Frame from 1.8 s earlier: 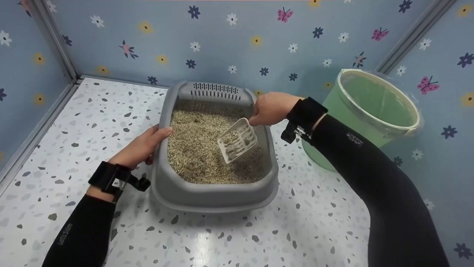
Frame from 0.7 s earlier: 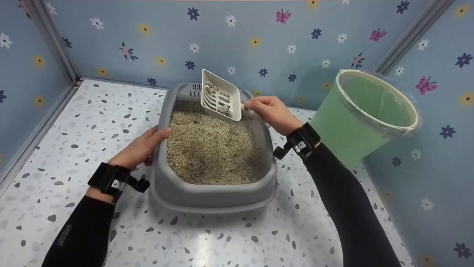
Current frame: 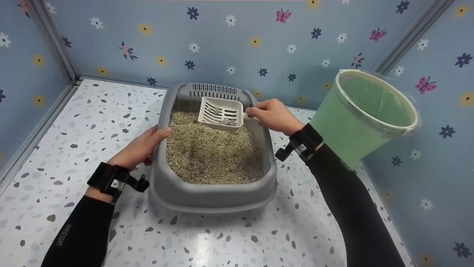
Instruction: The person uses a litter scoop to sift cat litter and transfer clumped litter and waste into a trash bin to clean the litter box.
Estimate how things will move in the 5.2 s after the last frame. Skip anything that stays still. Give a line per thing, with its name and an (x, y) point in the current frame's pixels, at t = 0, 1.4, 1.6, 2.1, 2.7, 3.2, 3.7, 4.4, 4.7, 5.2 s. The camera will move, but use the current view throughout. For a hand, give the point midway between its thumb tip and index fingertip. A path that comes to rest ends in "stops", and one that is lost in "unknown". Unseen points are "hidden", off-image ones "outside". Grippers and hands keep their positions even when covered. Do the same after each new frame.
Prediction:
beige slotted litter scoop: (226, 113) (304, 85) (324, 77) (362, 75) (378, 84) (382, 88) (378, 92) (376, 89) (381, 81) (333, 70)
right hand: (244, 114) (314, 92) (333, 87) (367, 84) (380, 95) (382, 100) (383, 102) (382, 102) (384, 92) (340, 87)

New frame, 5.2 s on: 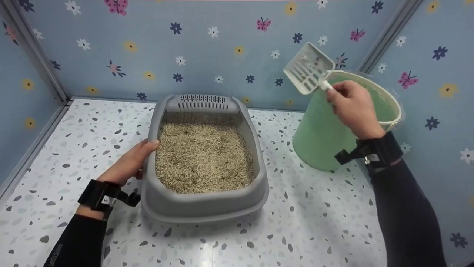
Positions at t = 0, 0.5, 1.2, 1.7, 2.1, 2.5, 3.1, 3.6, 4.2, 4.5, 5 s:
beige slotted litter scoop: (313, 72) (232, 118) (202, 152) (216, 154) stops
left hand: (155, 141) (155, 141) (155, 141) (155, 139) (155, 141) (150, 144) (158, 157) (157, 153) (143, 143) (144, 155) (127, 137)
right hand: (321, 88) (247, 123) (216, 145) (221, 143) (244, 121) (250, 133) (244, 135) (249, 139) (254, 146) (254, 132) (257, 143)

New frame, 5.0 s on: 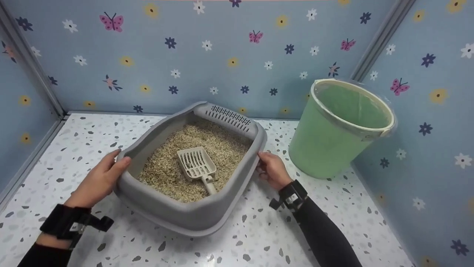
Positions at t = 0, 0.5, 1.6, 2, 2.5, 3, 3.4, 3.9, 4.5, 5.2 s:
left hand: (121, 150) (115, 162) (122, 169) (126, 162) (118, 160) (130, 167) (119, 152) (122, 163) (125, 155) (140, 147)
right hand: (252, 153) (259, 146) (269, 147) (269, 152) (269, 152) (261, 147) (267, 165) (261, 151) (266, 162) (268, 163)

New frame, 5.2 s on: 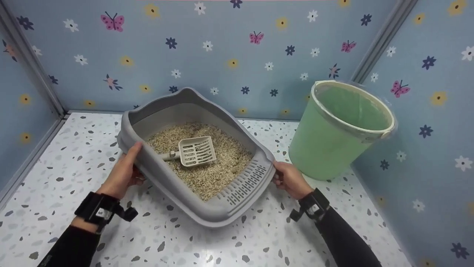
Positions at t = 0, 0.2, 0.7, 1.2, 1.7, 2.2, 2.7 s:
left hand: (139, 147) (142, 145) (154, 155) (148, 146) (154, 153) (153, 144) (153, 144)
right hand: (267, 164) (269, 163) (258, 153) (254, 162) (249, 157) (253, 168) (253, 167)

